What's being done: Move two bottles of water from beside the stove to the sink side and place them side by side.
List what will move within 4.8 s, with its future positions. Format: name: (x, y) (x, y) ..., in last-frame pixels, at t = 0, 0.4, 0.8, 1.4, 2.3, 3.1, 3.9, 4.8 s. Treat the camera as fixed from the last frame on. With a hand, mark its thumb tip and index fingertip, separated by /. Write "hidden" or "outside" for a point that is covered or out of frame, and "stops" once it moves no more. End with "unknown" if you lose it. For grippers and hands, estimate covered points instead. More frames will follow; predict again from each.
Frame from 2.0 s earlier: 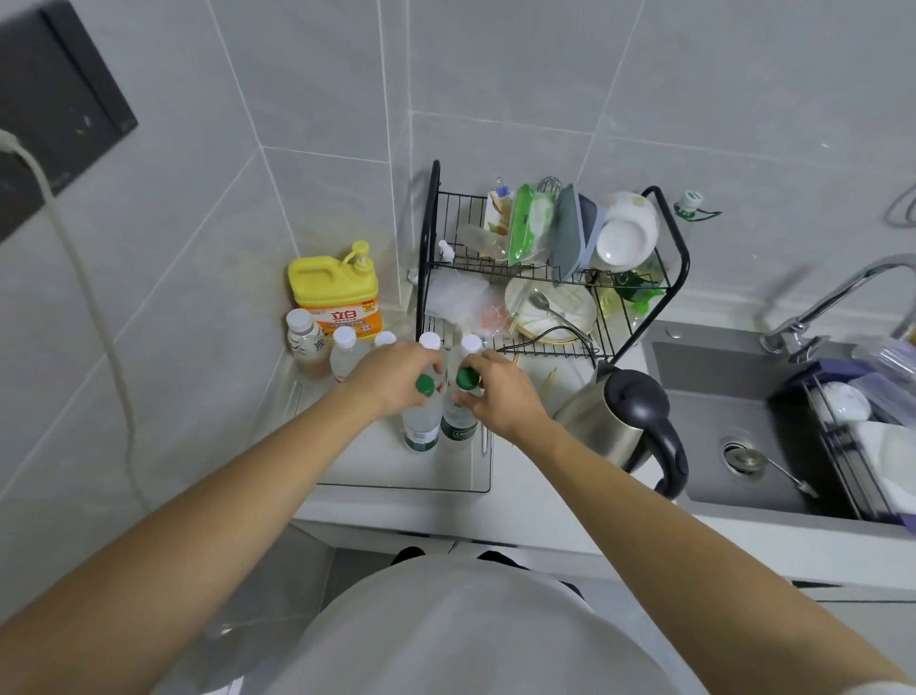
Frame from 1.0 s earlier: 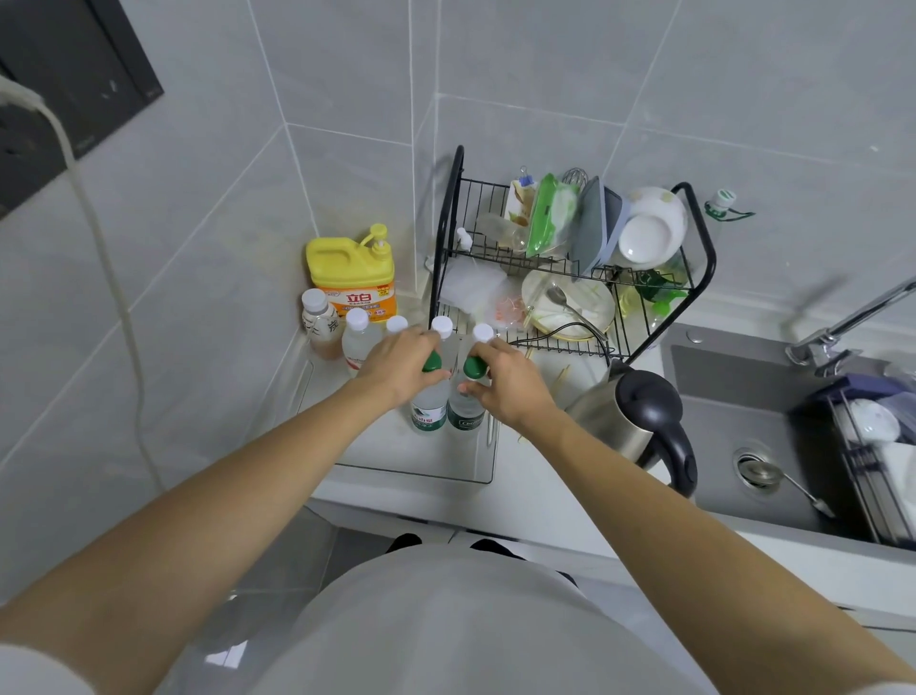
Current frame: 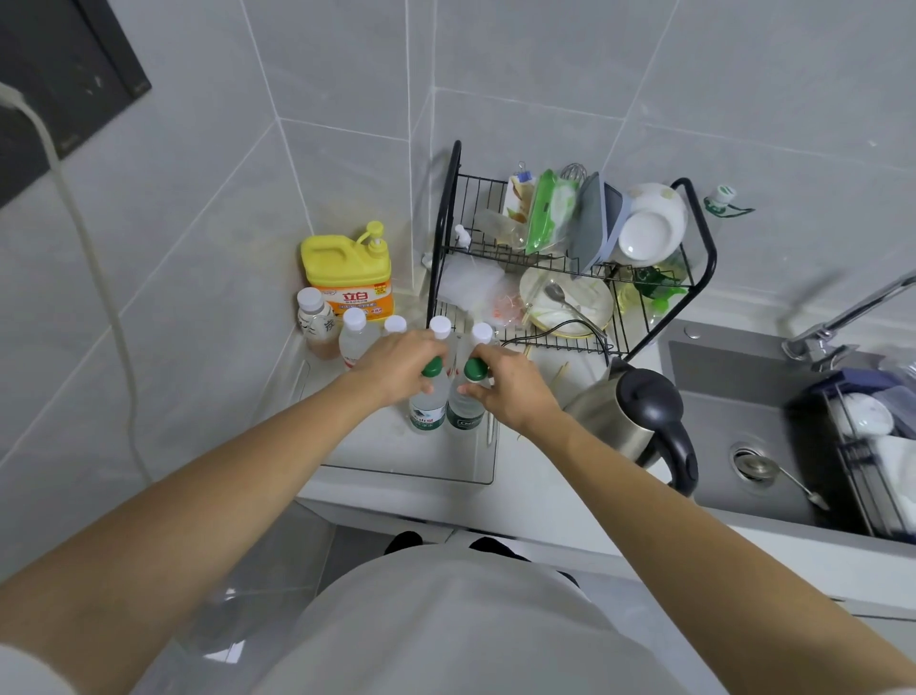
left hand: (428, 389)/(433, 368) (434, 389)/(431, 365) (435, 391)/(435, 364) (545, 340)/(529, 298) outside unknown
right hand: (458, 391)/(476, 373) (460, 390)/(479, 375) (459, 391)/(476, 375) (562, 353)/(584, 331) outside unknown

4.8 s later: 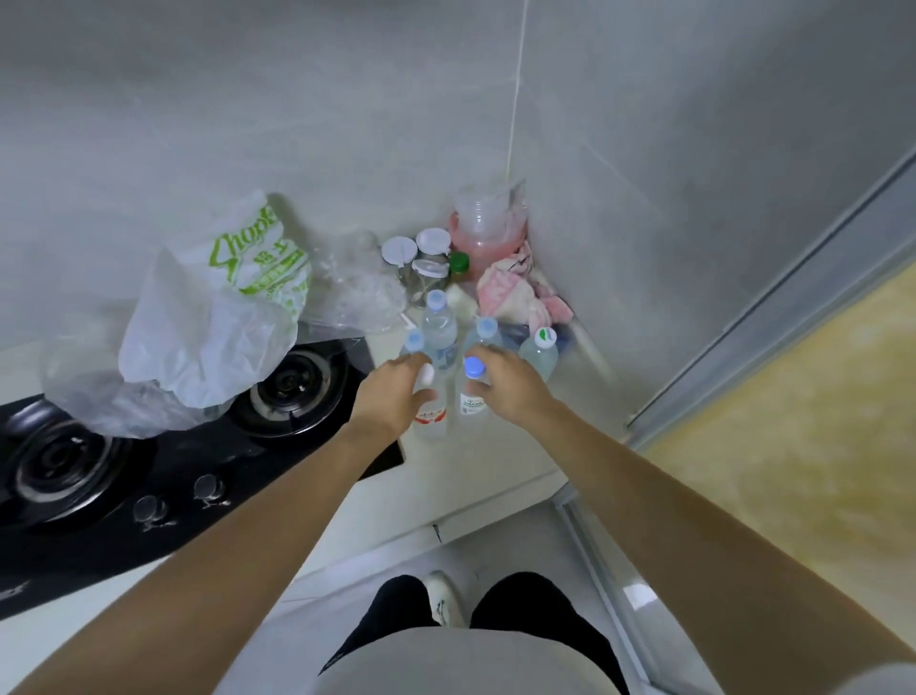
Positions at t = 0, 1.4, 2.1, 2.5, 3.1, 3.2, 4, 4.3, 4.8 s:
white-capped water bottle with red label: (431, 403) outside hidden hidden hidden hidden hidden hidden hidden
blue-capped water bottle with white and green label: (471, 394) outside hidden hidden hidden hidden hidden hidden hidden

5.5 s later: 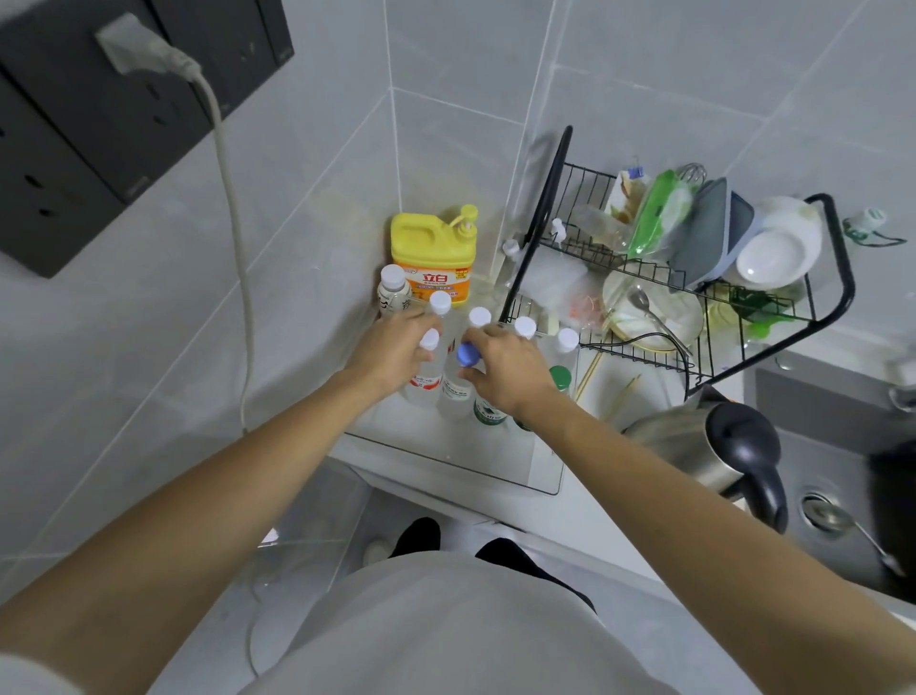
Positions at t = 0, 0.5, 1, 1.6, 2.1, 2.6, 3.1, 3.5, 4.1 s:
left hand: (427, 356)/(432, 338) (424, 355)/(430, 338) (427, 356)/(430, 339) (425, 369)/(430, 341) (443, 331)/(429, 306) (655, 283)/(661, 223) outside unknown
right hand: (463, 369)/(470, 347) (462, 362)/(470, 347) (470, 360)/(471, 345) (462, 362)/(475, 348) (481, 344)/(494, 312) (686, 318)/(727, 285) outside unknown

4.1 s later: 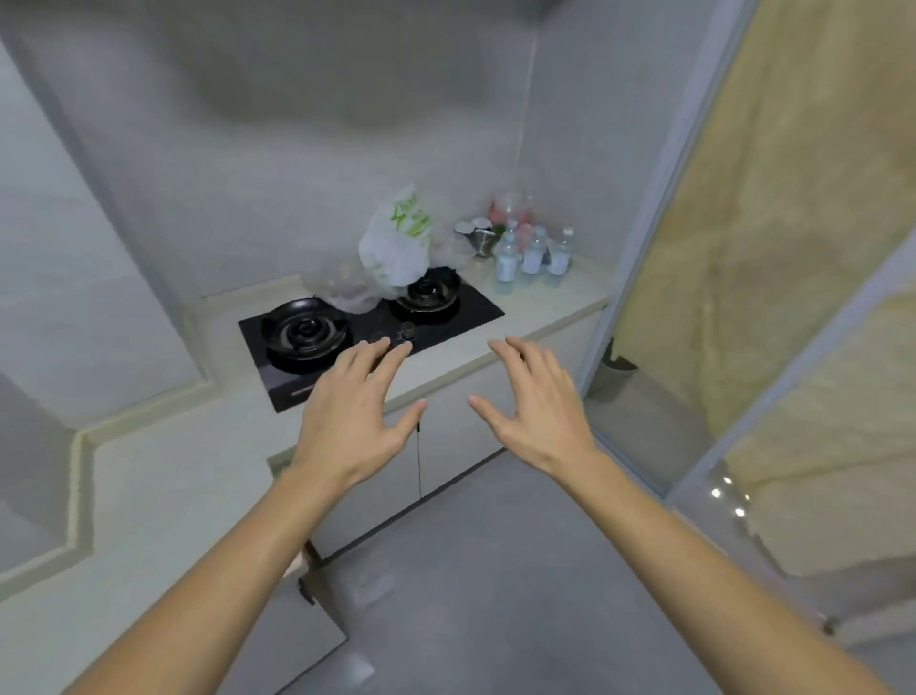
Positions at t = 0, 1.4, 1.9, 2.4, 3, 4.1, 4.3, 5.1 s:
pale blue water bottle with light blue cap: (507, 262) (507, 262) (516, 264) (533, 233) (509, 355) hidden hidden hidden
pale blue water bottle with white and green cap: (560, 255) (560, 255) (563, 257) (565, 224) (515, 302) hidden hidden hidden
left hand: (422, 398)/(403, 342) (530, 227)/(518, 217) (524, 241)/(515, 238) (539, 196)/(529, 201) (520, 288)/(519, 314) unknown
right hand: (473, 394)/(495, 342) (579, 228)/(582, 215) (567, 237)/(569, 234) (566, 202)/(573, 196) (523, 274)/(526, 259) unknown

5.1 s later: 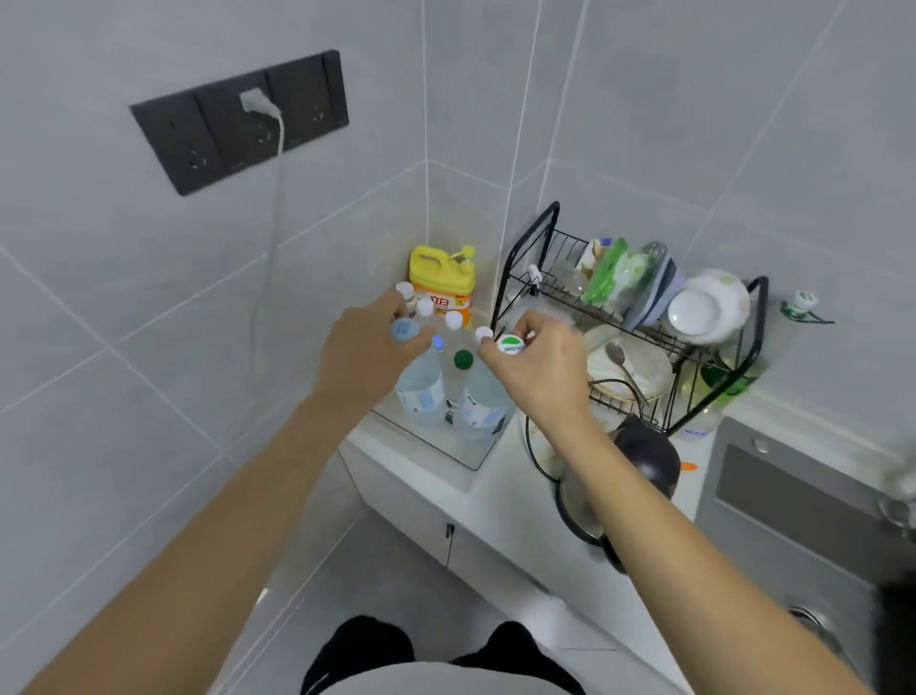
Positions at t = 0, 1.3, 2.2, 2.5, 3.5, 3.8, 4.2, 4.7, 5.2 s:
pale blue water bottle with light blue cap: (419, 381) (435, 411) stops
pale blue water bottle with white and green cap: (484, 394) (460, 422) stops
left hand: (431, 328)/(395, 337) (465, 395)/(446, 379) (446, 406)/(442, 386) (445, 403)/(446, 385) (437, 405)/(441, 387) (439, 403)/(443, 387) (437, 404)/(444, 385) (433, 408)/(447, 382) (491, 315)/(498, 285)
right hand: (487, 341)/(518, 356) (466, 392)/(492, 407) (470, 409)/(482, 393) (471, 410)/(482, 394) (470, 414)/(483, 395) (473, 417)/(484, 397) (470, 415)/(483, 394) (462, 418)/(482, 396) (516, 351)/(544, 338)

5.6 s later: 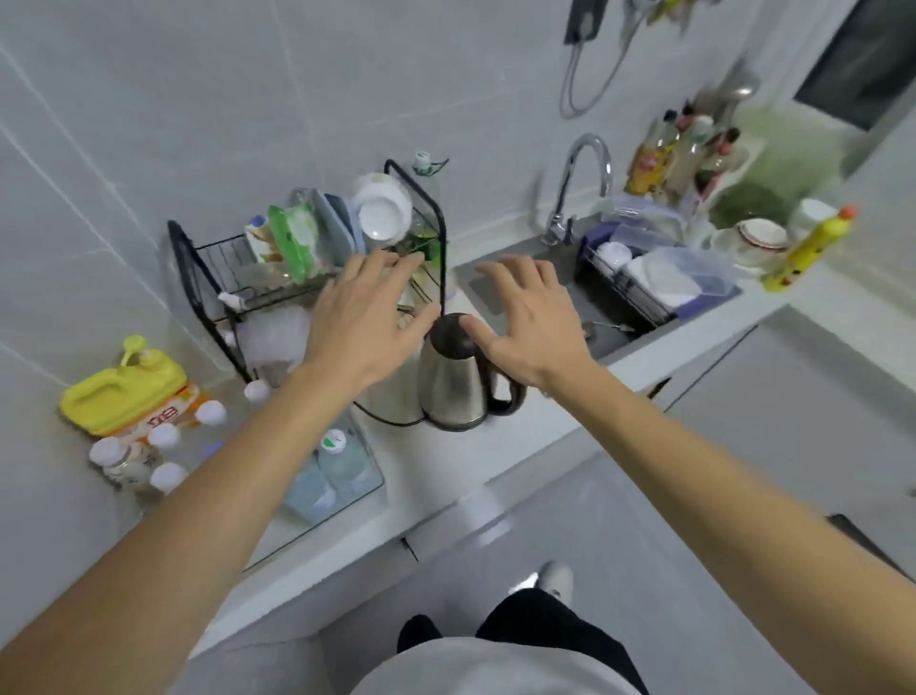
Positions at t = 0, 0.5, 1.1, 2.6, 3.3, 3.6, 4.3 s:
left hand: (436, 301)/(416, 256) outside outside outside outside outside outside
right hand: (464, 316)/(480, 268) outside outside outside outside outside outside

